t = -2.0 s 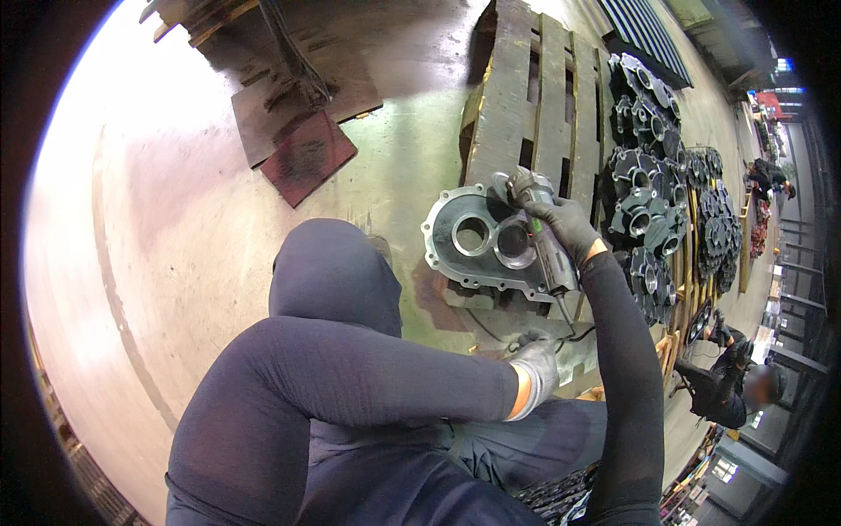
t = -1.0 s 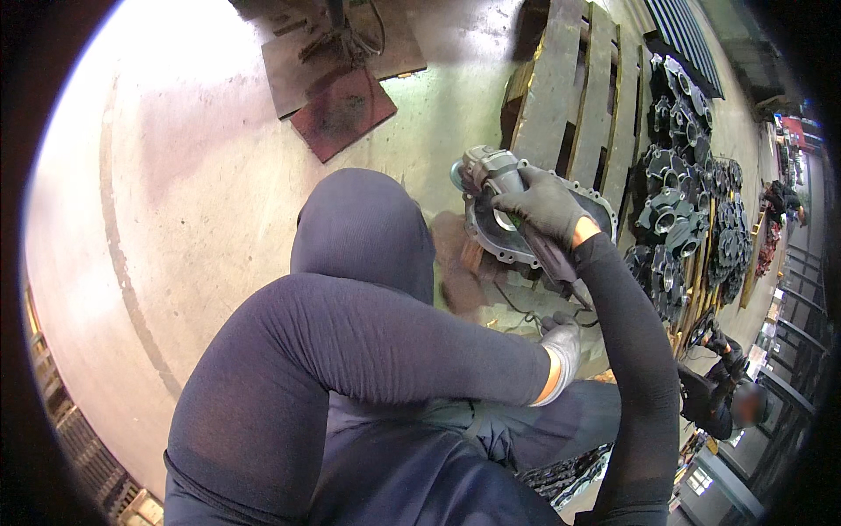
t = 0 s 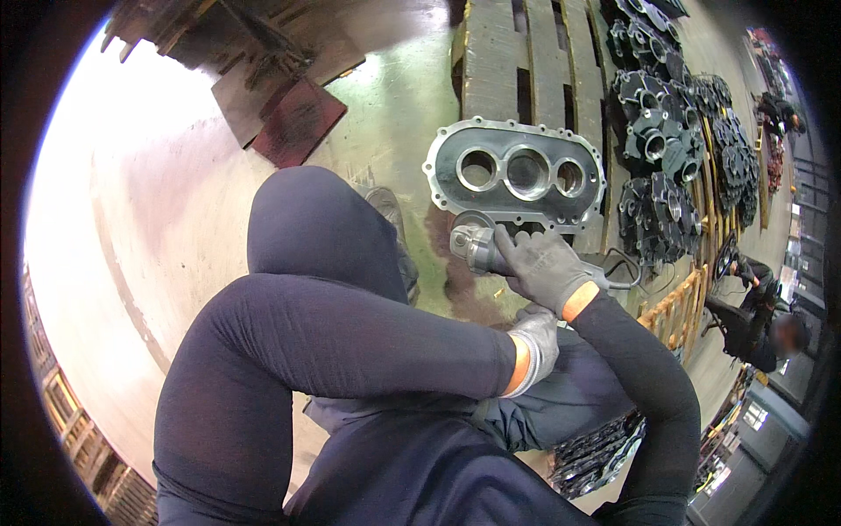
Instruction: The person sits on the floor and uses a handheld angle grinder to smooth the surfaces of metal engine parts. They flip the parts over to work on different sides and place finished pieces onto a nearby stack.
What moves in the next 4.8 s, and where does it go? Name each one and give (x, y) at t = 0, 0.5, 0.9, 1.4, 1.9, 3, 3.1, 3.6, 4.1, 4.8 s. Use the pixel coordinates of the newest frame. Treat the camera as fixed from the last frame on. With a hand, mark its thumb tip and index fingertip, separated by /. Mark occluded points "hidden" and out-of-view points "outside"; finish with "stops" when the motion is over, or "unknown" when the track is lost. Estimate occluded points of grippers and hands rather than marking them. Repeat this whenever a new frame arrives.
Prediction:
gray corded angle grinder: (526, 258) (561, 271) (580, 274) (595, 286) (624, 256) (597, 281) (591, 285) (582, 302) (537, 292) (547, 295)
left hand: (514, 364)/(514, 354) (517, 355)/(514, 347) (519, 355)/(516, 347) (519, 349)/(514, 344) (531, 342)/(524, 339) (529, 343)/(529, 338) (531, 346)/(532, 340) (566, 337)/(565, 332) (552, 349)/(553, 335) (544, 346)/(549, 338)
right hand: (516, 268)/(505, 230) (551, 272)/(544, 239) (572, 278)/(571, 240) (583, 296)/(597, 256) (623, 238)/(623, 232) (607, 263)/(595, 263) (600, 268)/(588, 267) (589, 286)/(576, 282) (550, 285)/(542, 278) (548, 286)/(548, 280)

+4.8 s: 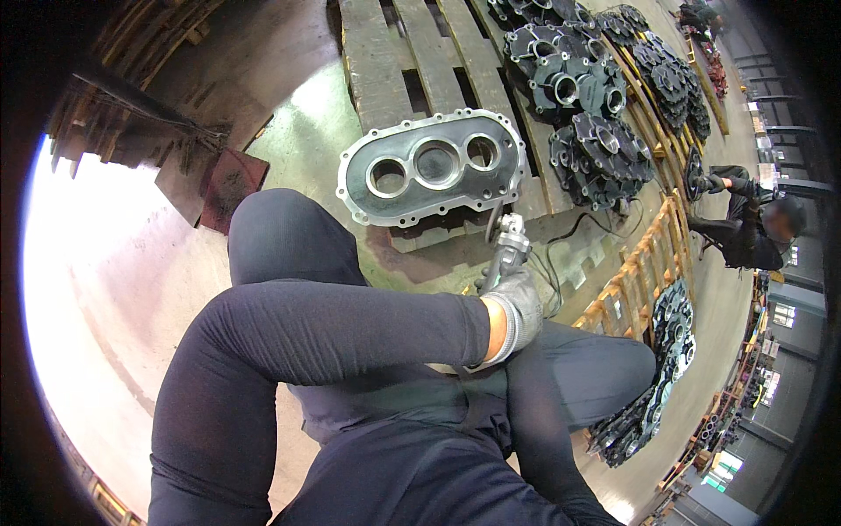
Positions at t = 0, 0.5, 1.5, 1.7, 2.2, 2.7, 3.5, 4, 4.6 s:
gray corded angle grinder: (497, 272) (527, 237) (519, 193) (521, 190) (513, 184) (489, 179) (454, 190) (437, 187) (436, 207)
right hand: (493, 263)/(494, 258) (514, 234)/(522, 226) (504, 179)/(519, 175) (504, 177)/(518, 170) (491, 179)/(507, 160) (467, 171)/(479, 154) (434, 192)/(448, 162) (418, 194)/(426, 159) (434, 225)/(420, 176)

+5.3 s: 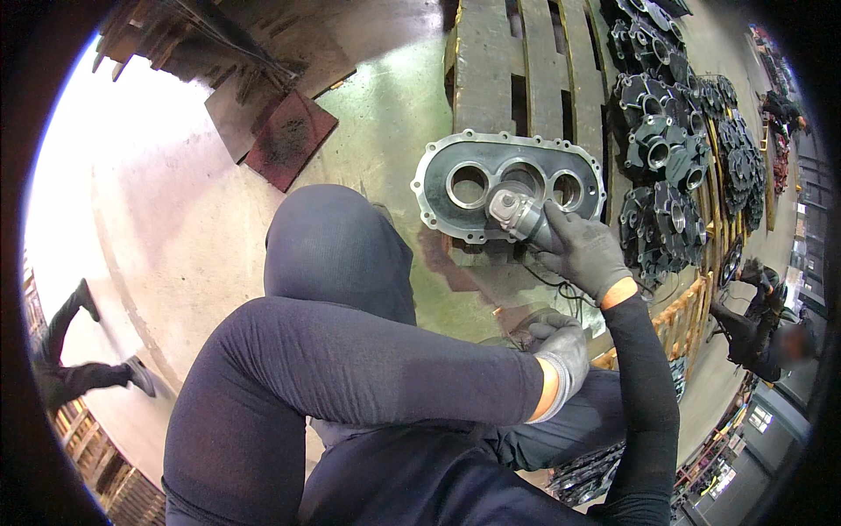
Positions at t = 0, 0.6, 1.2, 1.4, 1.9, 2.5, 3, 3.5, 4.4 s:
gray corded angle grinder: (552, 238) (564, 245) (596, 234) (598, 239) (612, 241) (602, 238) (587, 254) (580, 245) (617, 285)
left hand: (539, 375)/(539, 361) (536, 372)/(535, 358) (533, 368)/(531, 354) (534, 366)/(531, 355) (531, 357)/(525, 348) (535, 360)/(530, 351) (539, 370)/(539, 357) (534, 370)/(532, 363) (535, 371)/(532, 366)
right hand: (541, 258)/(550, 206) (557, 266)/(564, 215) (589, 252)/(595, 205) (590, 259)/(599, 212) (605, 259)/(614, 212) (590, 226)/(599, 207) (583, 234)/(585, 229) (589, 230)/(583, 227) (617, 265)/(621, 260)

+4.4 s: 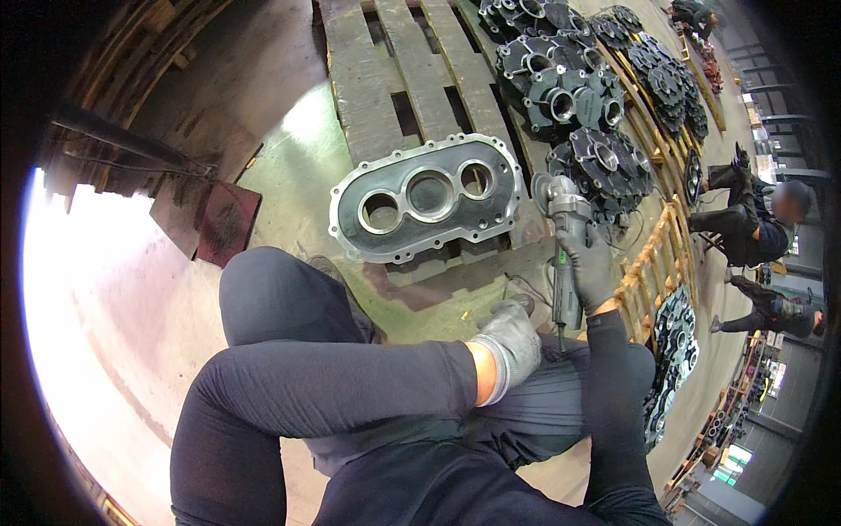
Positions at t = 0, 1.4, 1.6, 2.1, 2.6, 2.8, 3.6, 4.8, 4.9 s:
gray corded angle grinder: (569, 252) (499, 196) (480, 195) (434, 202) (397, 234) (394, 254) (441, 305) (506, 290) (510, 291)
left hand: (506, 361)/(502, 358) (509, 359)/(509, 347) (509, 361)/(508, 345) (509, 372)/(506, 351) (491, 391)/(492, 381) (493, 394)/(493, 386) (508, 396)/(509, 386) (516, 376)/(508, 374) (527, 372)/(519, 371)
right hand: (560, 232)/(566, 227) (481, 194)/(506, 163) (460, 195)/(485, 159) (416, 209)/(435, 165) (379, 247)/(391, 200) (376, 267)/(385, 218) (422, 318)/(434, 270) (485, 293)/(510, 262) (492, 294)/(517, 265)

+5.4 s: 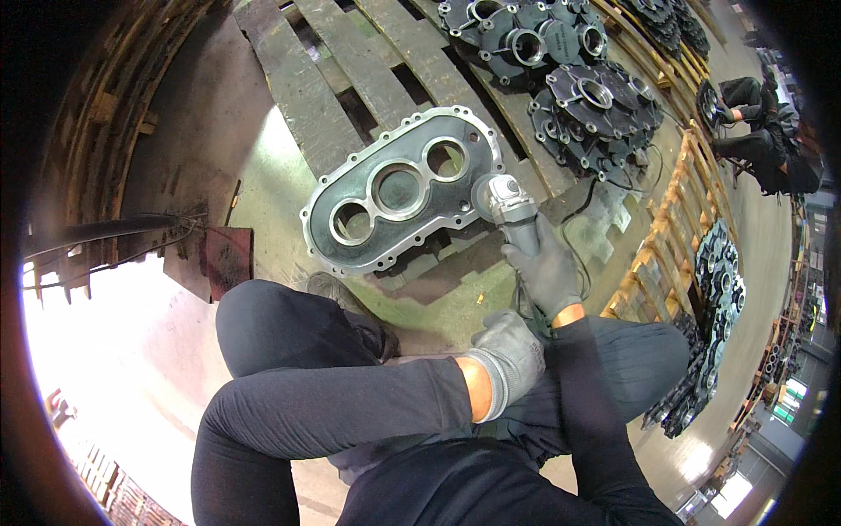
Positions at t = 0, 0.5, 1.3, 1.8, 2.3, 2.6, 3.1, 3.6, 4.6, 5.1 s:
gray corded angle grinder: (524, 245) (531, 208) (706, 217) (700, 213) (693, 204) (676, 216) (588, 247) (531, 271) (655, 204) (731, 219)
left hand: (511, 374)/(515, 364) (513, 370)/(514, 361) (449, 239)/(449, 213) (448, 229)/(457, 197) (445, 218)/(451, 192) (455, 236)/(464, 207) (466, 275)/(464, 259) (457, 296)/(454, 292) (456, 235)/(447, 205) (423, 216)/(409, 185)
right hand: (510, 250)/(534, 217) (514, 197)/(536, 174) (742, 192)/(714, 171) (737, 190)/(709, 170) (730, 182)/(703, 164) (696, 188)/(673, 179) (573, 231)/(571, 213) (513, 273)/(524, 242) (669, 168)/(645, 165) (762, 196)/(736, 175)

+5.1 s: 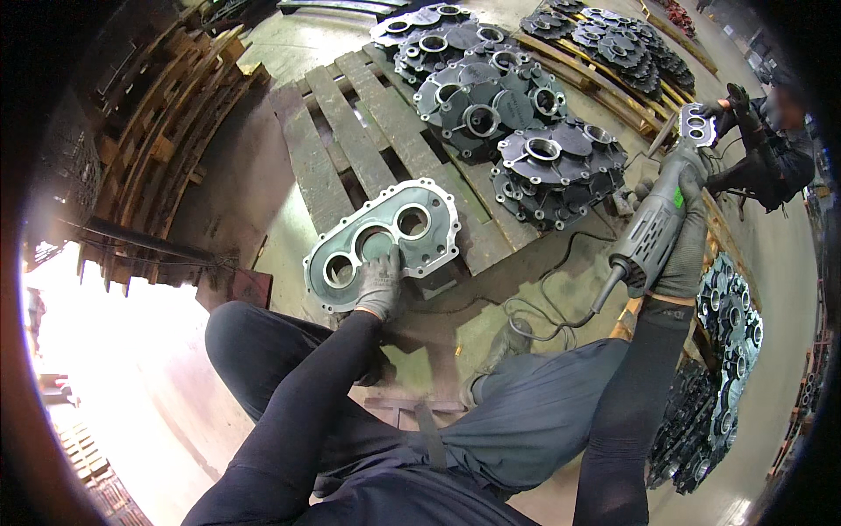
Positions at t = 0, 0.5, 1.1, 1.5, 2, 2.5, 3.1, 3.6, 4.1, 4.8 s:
gray corded angle grinder: (664, 217) (657, 216) (659, 215) (655, 215) (659, 212) (659, 221) (672, 237) (682, 245) (675, 244) (677, 253)
oval metal gearbox cover with three bores: (380, 246) (407, 218) (518, 187) (593, 138) (572, 137) stops
left hand: (405, 272)/(394, 246) (392, 257)/(402, 226) (506, 192)/(516, 173) (593, 124)/(596, 121) (552, 117)/(558, 115) (555, 177)/(552, 139) (546, 192)/(556, 147) (573, 215)/(591, 206) (561, 229)/(579, 222) (546, 228)/(573, 219)
right hand: (687, 176)/(662, 172) (684, 179)/(659, 178) (685, 181)/(660, 181) (678, 184)/(657, 185) (675, 182)/(656, 187) (680, 194)/(662, 198) (697, 209)/(674, 209) (708, 219)/(691, 218) (699, 214)/(680, 217) (705, 223)/(685, 223)

